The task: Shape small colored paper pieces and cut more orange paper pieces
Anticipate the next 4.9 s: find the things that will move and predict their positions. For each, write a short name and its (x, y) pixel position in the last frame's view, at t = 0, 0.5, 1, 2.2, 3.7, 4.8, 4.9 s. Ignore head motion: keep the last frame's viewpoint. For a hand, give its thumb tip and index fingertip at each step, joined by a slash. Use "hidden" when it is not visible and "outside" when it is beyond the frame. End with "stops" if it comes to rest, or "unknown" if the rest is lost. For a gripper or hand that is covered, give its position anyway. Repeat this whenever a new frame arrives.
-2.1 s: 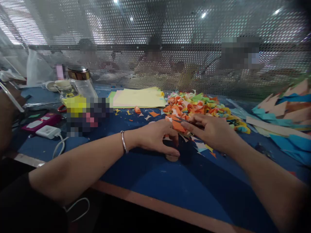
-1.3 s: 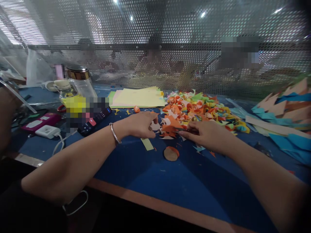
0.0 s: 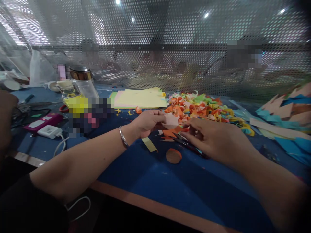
pale pink paper circle: (171, 121) (176, 126) (177, 126) (179, 125) (179, 133) (177, 124) (176, 123)
left hand: (167, 122)/(166, 119) (176, 129)/(182, 130) (185, 134)/(183, 135) (182, 126)/(180, 125) (183, 140)/(175, 143) (177, 128)/(176, 124) (178, 128)/(177, 125)
right hand: (182, 133)/(184, 130) (182, 130)/(184, 135) (182, 129)/(183, 134) (181, 128)/(184, 133) (179, 138)/(186, 144) (181, 130)/(181, 132) (180, 130)/(181, 133)

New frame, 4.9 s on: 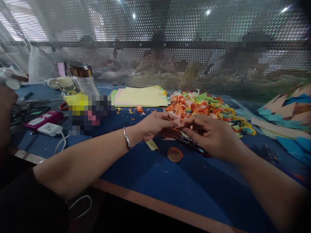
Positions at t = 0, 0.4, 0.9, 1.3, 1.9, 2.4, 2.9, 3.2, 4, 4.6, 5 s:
pale pink paper circle: (178, 122) (178, 120) (179, 121) (179, 122) (180, 127) (179, 129) (180, 129) (180, 127) (179, 128) (174, 117) (174, 117)
left hand: (180, 126)/(179, 123) (188, 124)/(181, 127) (189, 133)/(185, 127) (189, 132)/(183, 129) (188, 134)/(183, 134) (182, 136)/(178, 138) (186, 137)/(180, 139) (183, 134)/(178, 139) (181, 135)/(177, 137) (180, 124)/(173, 125) (180, 124)/(173, 125)
right hand: (181, 129)/(183, 131) (180, 128)/(183, 131) (179, 127)/(183, 130) (179, 127)/(183, 130) (179, 128)/(182, 129) (179, 129)/(184, 131) (180, 128)/(185, 131) (180, 127)/(185, 131) (178, 131)/(182, 133) (185, 130)/(191, 133) (186, 139)/(191, 142)

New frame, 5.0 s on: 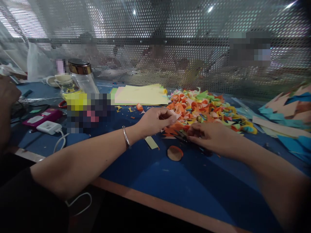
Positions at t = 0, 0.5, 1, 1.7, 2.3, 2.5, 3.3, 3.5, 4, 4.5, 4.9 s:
thin blue paintbrush: hidden hidden hidden (223, 147) (223, 147) (219, 147) (210, 138) (208, 134) (209, 119) (223, 102) (247, 104)
right hand: (186, 137)/(191, 141) (187, 138)/(192, 142) (190, 135)/(195, 139) (207, 121)/(211, 124) (208, 128)/(209, 127) (207, 128)/(208, 127) (195, 128)/(199, 127) (198, 123)/(201, 120) (213, 114)/(208, 110) (217, 109)/(221, 113) (204, 108)/(203, 116)

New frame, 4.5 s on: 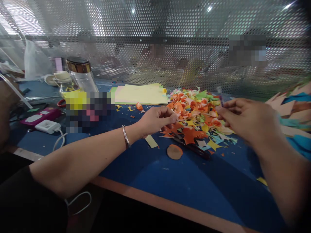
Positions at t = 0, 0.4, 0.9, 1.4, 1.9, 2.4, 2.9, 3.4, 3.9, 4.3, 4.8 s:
thin blue paintbrush: (222, 101) (246, 103) (241, 107) (241, 108) (241, 108) (241, 108) (237, 113) (240, 112) (241, 113) (241, 115) (231, 130)
left hand: (183, 120)/(175, 122) (182, 123)/(177, 123) (185, 124)/(179, 124) (183, 122)/(178, 122) (184, 121)/(178, 122) (185, 122)/(178, 122) (184, 117)/(176, 119) (182, 117)/(177, 119) (182, 116)/(177, 119) (181, 116)/(178, 118) (178, 112)/(175, 115)
right hand: (216, 109)/(220, 112) (204, 107)/(202, 115) (201, 111)/(194, 120) (201, 113)/(193, 120) (201, 112)/(193, 119) (202, 112)/(194, 120) (192, 116)/(190, 130) (199, 112)/(192, 122) (198, 111)/(191, 122) (198, 113)/(190, 122) (188, 121)/(181, 126)

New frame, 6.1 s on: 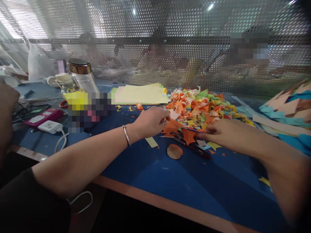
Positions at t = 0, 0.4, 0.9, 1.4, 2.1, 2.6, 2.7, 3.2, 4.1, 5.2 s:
orange paper circle: (178, 151) (178, 150) (178, 153) (181, 147) (180, 121) (180, 123) (180, 123) (183, 120) (184, 119) (184, 123)
brown cardboard disc: (174, 152) (175, 154) (169, 156) (164, 159) stops
left hand: (165, 122)/(167, 123) (180, 157)/(174, 148) (179, 157)/(175, 150) (182, 149)/(181, 144) (180, 124)/(181, 121) (183, 123)/(178, 122) (184, 121)/(179, 122) (192, 127)/(181, 120) (194, 123)/(180, 120) (175, 128)/(177, 124)
right hand: (193, 134)/(213, 142) (198, 131)/(215, 140) (199, 124)/(209, 130) (193, 123)/(199, 129) (189, 126)/(184, 127) (185, 129)/(184, 131) (185, 127)/(186, 131) (187, 124)/(189, 129) (185, 125)/(184, 125) (187, 127)/(191, 131)

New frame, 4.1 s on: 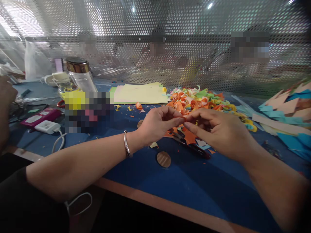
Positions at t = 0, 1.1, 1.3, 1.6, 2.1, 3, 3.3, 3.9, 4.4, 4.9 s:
orange paper circle: (184, 119) (184, 123) (184, 126) (184, 125) (181, 121) (181, 117) (181, 116) (182, 117) stops
left hand: (194, 123)/(180, 120) (174, 128)/(177, 124) (179, 130)/(181, 128) (184, 129)/(182, 128) (184, 126)/(178, 123) (180, 119)/(179, 119) (183, 118)/(179, 118) (183, 117)/(180, 118) (183, 118)/(181, 121) (183, 120)/(179, 123)
right hand: (184, 124)/(184, 125) (187, 127)/(191, 131) (185, 129)/(189, 132) (186, 131)/(190, 134) (196, 123)/(199, 128) (186, 124)/(184, 126) (185, 124)/(185, 128) (186, 123)/(186, 127) (187, 120)/(188, 125) (187, 122)/(188, 124)

